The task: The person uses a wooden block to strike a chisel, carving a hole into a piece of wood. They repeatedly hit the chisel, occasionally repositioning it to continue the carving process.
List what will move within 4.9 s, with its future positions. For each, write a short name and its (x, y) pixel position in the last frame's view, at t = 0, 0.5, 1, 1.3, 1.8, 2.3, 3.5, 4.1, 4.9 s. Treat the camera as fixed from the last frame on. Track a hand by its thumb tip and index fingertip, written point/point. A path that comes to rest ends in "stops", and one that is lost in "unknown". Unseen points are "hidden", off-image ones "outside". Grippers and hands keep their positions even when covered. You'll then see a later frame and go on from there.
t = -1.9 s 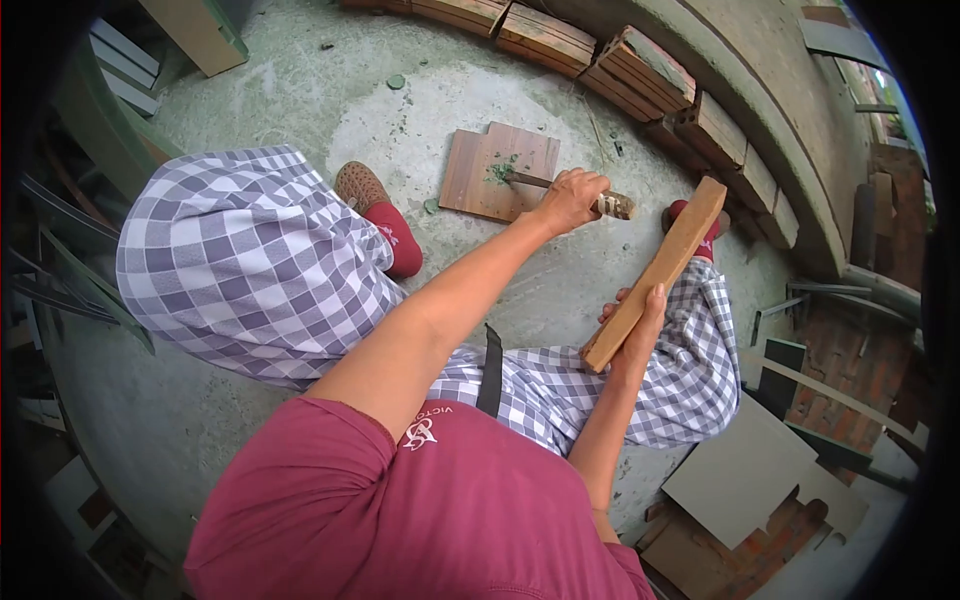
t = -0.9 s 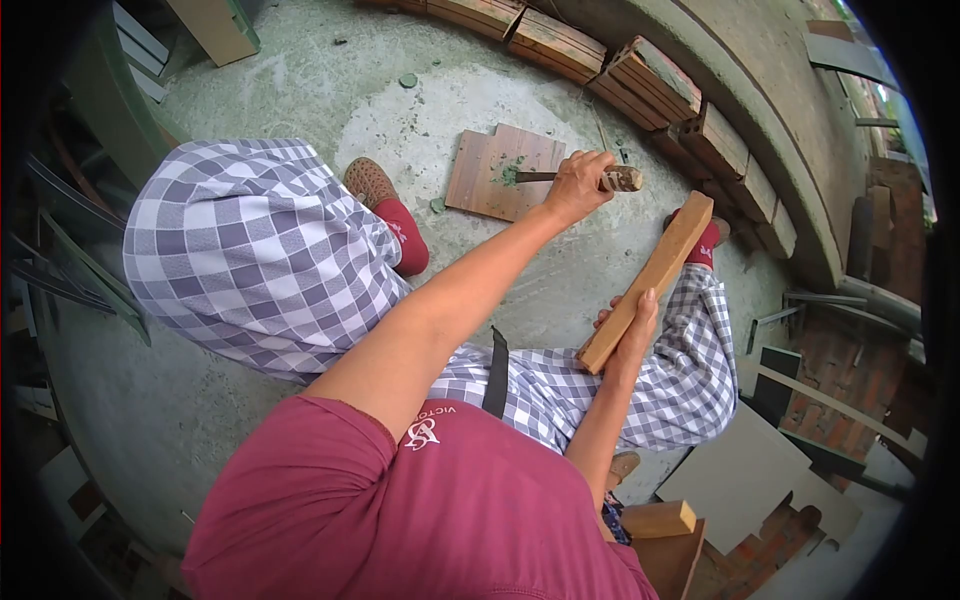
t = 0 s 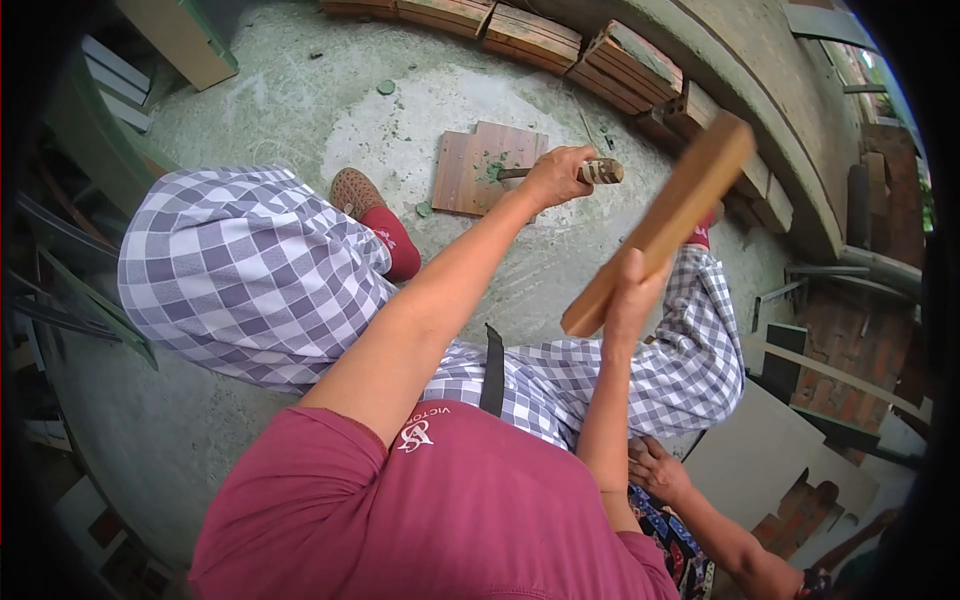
wooden-handled chisel: (561, 172) (561, 171) (571, 176) (560, 171) (515, 107) (510, 114) (519, 135) (469, 120) (470, 122)
long wooden block: (663, 225) (618, 223) (621, 233) (619, 229) (628, 233) (583, 226) (617, 165) (625, 173) (617, 246)
left hand: (590, 189)/(591, 166) (592, 188)/(591, 166) (593, 187)/(593, 167) (585, 180)/(589, 160) (546, 102)/(521, 91) (535, 105)/(509, 91) (544, 127)/(520, 110) (482, 95)/(453, 82) (476, 88)/(461, 89)
right hand: (631, 247)/(648, 242) (598, 246)/(614, 242) (606, 253)/(615, 250) (599, 250)/(610, 245) (617, 244)/(614, 247) (570, 252)/(587, 240) (606, 185)/(634, 165) (611, 193)/(626, 172) (619, 262)/(610, 261)

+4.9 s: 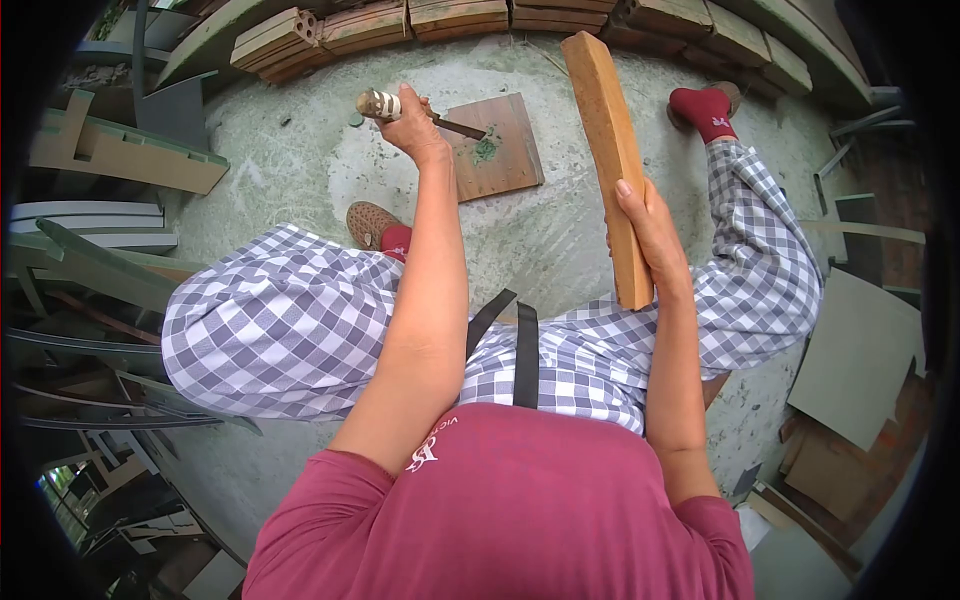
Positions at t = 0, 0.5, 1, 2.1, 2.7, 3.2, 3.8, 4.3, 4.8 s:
wooden-handled chisel: (420, 117) (431, 116) (452, 101) (449, 96) (487, 97) (489, 96) (473, 101) (461, 102) (418, 152)
long wooden block: (615, 168) (604, 170) (549, 71) (547, 126) (513, 65) (553, 119) (516, 81) (513, 104) (596, 167)
left hand: (405, 86)/(396, 93) (427, 84)/(421, 92) (473, 84)/(459, 84) (467, 81)/(441, 82) (506, 87)/(487, 79) (507, 86)/(484, 77) (494, 89)/(472, 86) (487, 79)/(466, 79) (386, 133)/(384, 146)
right hand: (619, 184)/(620, 186) (606, 186)/(609, 193) (545, 123)/(580, 79) (550, 165)/(570, 142) (534, 140)/(565, 82) (554, 144)/(568, 134) (534, 147)/(569, 86) (524, 145)/(554, 107) (595, 180)/(601, 189)

